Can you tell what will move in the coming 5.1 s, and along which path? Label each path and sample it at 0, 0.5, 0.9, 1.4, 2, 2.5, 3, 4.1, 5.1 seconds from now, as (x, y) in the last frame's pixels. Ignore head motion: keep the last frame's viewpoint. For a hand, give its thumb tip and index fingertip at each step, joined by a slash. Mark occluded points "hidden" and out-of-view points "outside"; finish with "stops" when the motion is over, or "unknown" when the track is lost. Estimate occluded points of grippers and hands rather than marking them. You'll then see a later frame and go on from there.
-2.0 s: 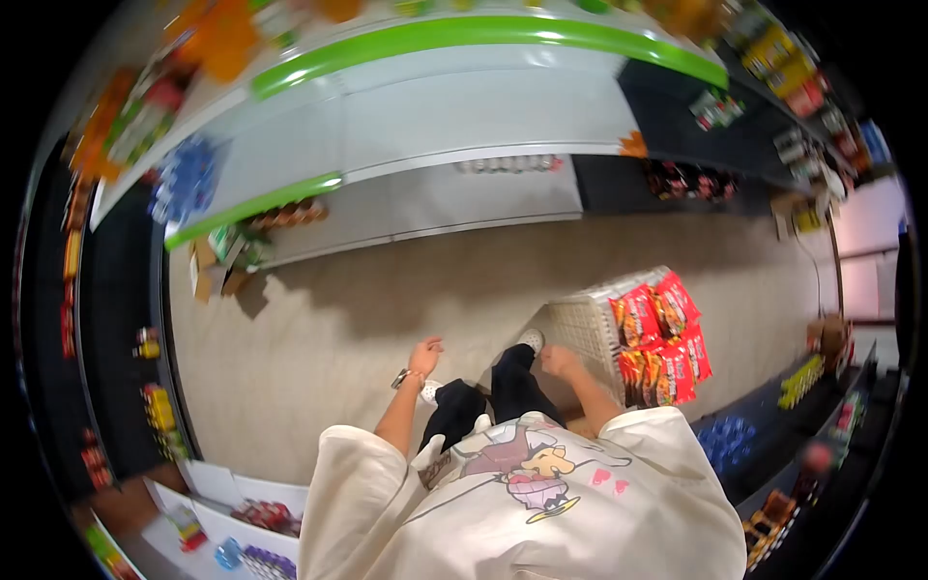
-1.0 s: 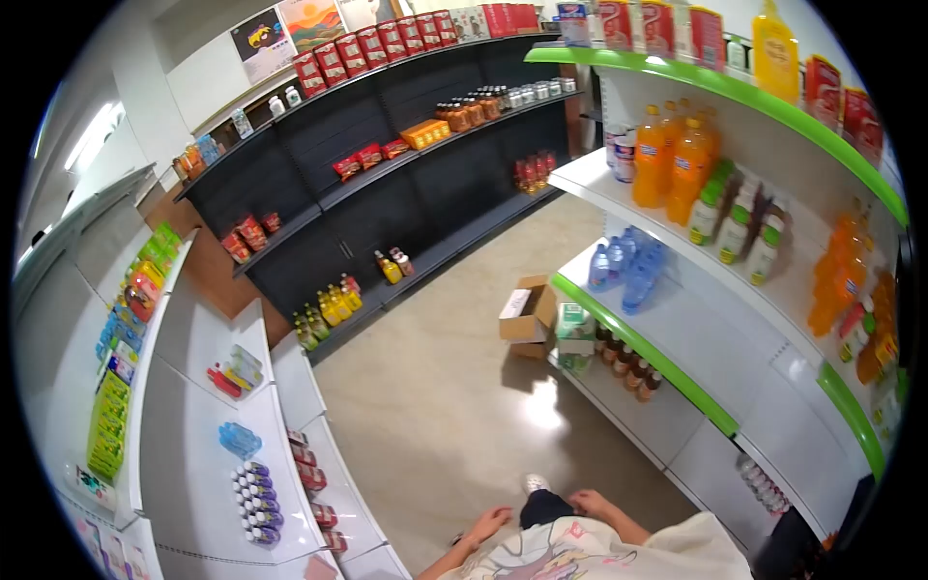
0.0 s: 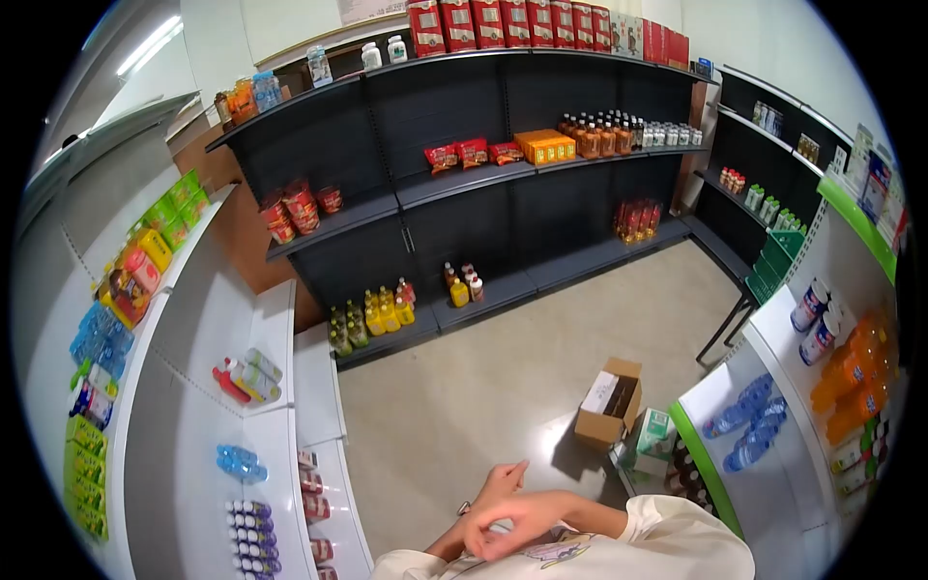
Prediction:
red instant noodle packet: (473, 154) (473, 154) (473, 154) (473, 154) (473, 154) (473, 154) (469, 156) (430, 227) (332, 397)
left hand: (524, 464)/(518, 484) (506, 419)/(500, 434) (484, 296)/(485, 305) (471, 235)/(467, 246) (469, 191)/(463, 200) (466, 157)/(465, 161) (466, 158)/(461, 163) (430, 209)/(428, 215) (332, 374)/(336, 388)
right hand: (484, 556)/(485, 555) (460, 380)/(450, 390) (447, 248)/(444, 253) (486, 284)/(495, 293) (472, 206)/(475, 212) (473, 158)/(475, 151) (480, 162)/(479, 156) (415, 244)/(425, 258) (302, 409)/(314, 412)

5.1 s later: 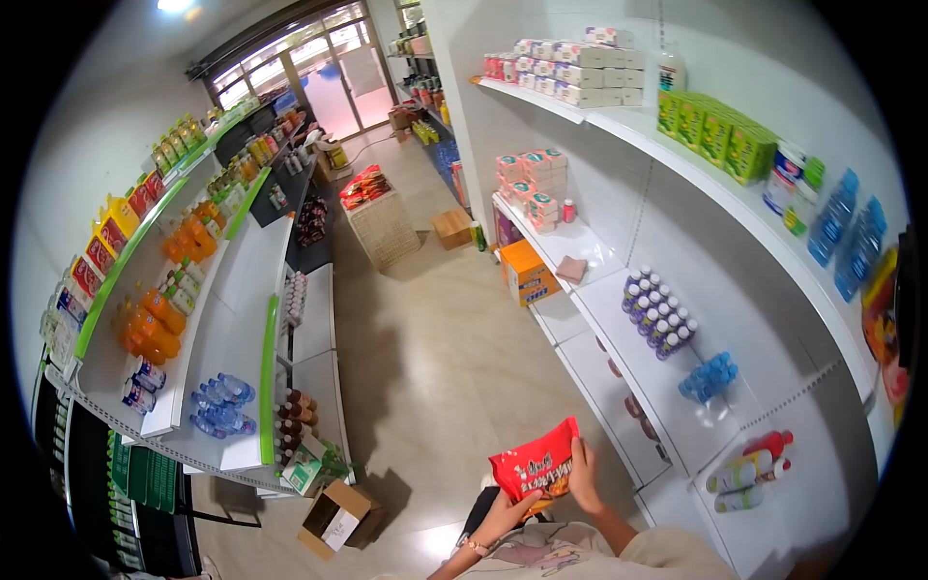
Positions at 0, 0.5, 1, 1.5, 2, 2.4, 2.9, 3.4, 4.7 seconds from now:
red instant noodle packet: (536, 467) (452, 324) (414, 275) (396, 212) (381, 189) (368, 179) (351, 187) (352, 189) (353, 202)
left hand: (539, 494)/(536, 482) (448, 336)/(448, 336) (402, 269)/(406, 280) (387, 205)/(390, 215) (372, 183)/(375, 189) (358, 171)/(361, 178) (346, 176)/(348, 180) (345, 182)/(346, 185) (339, 200)/(335, 205)
right hand: (577, 439)/(567, 447) (483, 296)/(476, 309) (428, 269)/(428, 277) (407, 207)/(408, 216) (388, 176)/(388, 189) (376, 170)/(375, 178) (360, 179)/(362, 183) (357, 180)/(359, 183) (379, 193)/(380, 196)

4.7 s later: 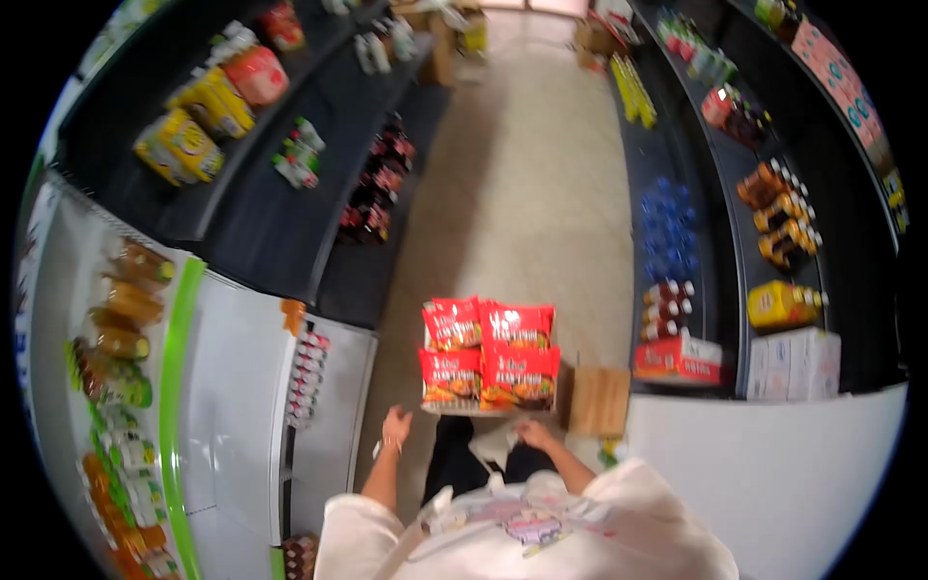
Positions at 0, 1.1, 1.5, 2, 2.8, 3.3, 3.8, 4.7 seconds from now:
left hand: (412, 414)/(399, 407) outside outside outside outside outside outside unknown
right hand: (517, 430)/(515, 428) (451, 574)/(451, 570) outside outside outside outside outside unknown

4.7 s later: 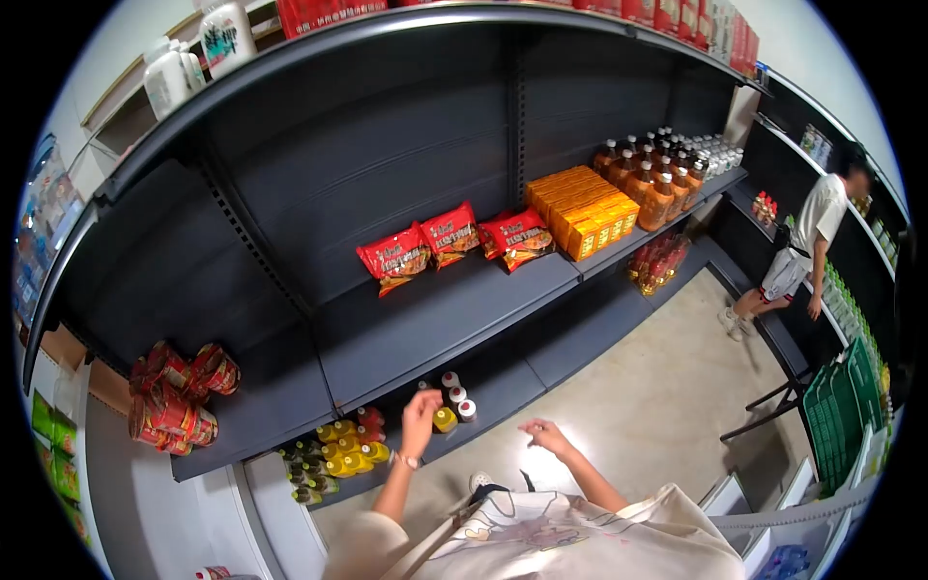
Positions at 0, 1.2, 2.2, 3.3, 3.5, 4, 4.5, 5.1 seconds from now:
red instant noodle packet: (396, 258) (397, 338) outside hidden hidden hidden hidden hidden
left hand: (433, 399)/(440, 394) (399, 348)/(399, 349) outside unknown
right hand: (526, 426)/(519, 426) (444, 301)/(434, 309) outside unknown

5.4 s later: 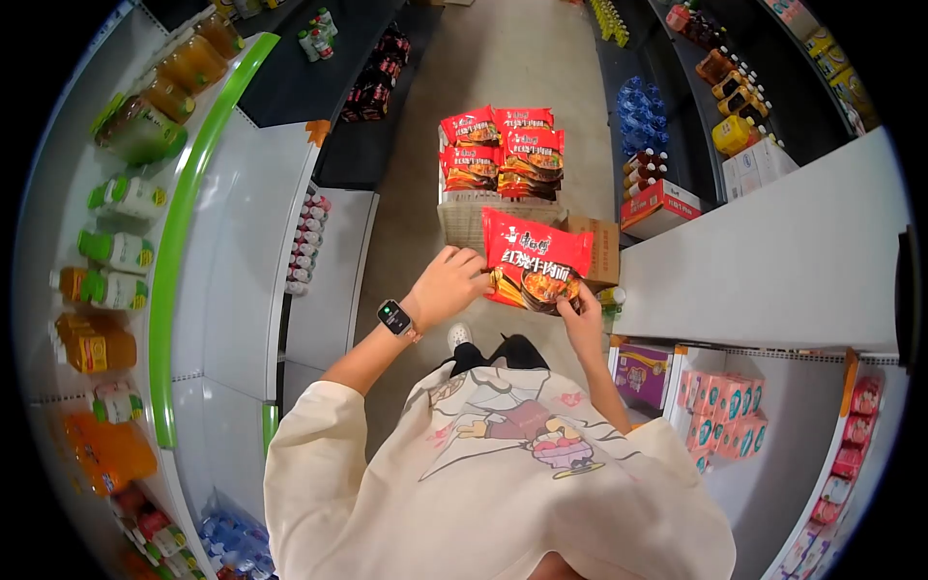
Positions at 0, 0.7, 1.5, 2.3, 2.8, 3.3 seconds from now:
red instant noodle packet: (535, 264) (501, 151) (471, 143) hidden hidden hidden
left hand: (484, 291)/(484, 282) (473, 160)/(468, 159) (451, 163)/(437, 160) (522, 505)/(523, 503) (581, 468)/(583, 462) outside/(479, 579)
right hand: (559, 298)/(558, 282) (521, 151)/(528, 158) (543, 217)/(543, 224) unknown

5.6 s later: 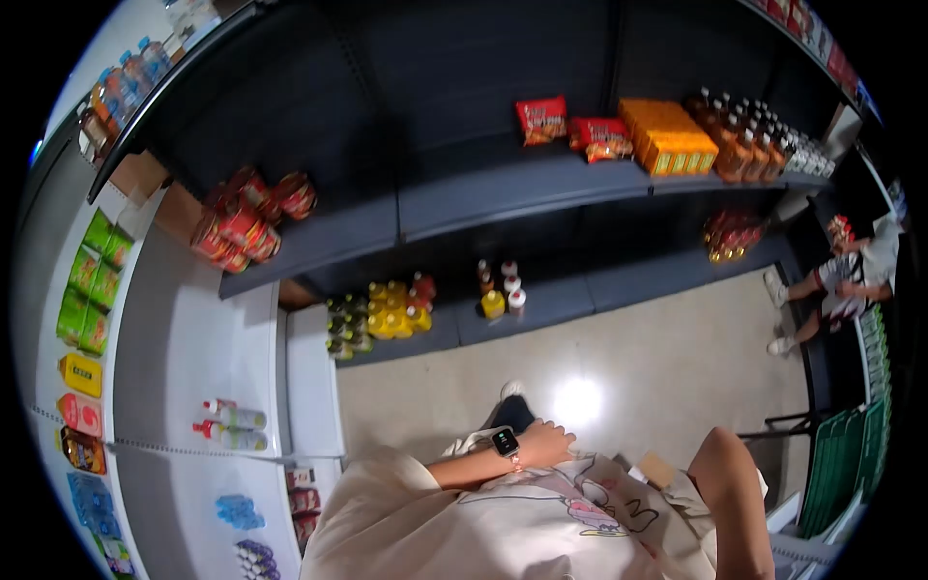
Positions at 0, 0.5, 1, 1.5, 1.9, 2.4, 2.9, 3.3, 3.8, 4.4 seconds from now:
red instant noodle packet: (542, 120) (542, 120) (543, 121) (527, 205) (509, 408) outside outside outside outside hidden

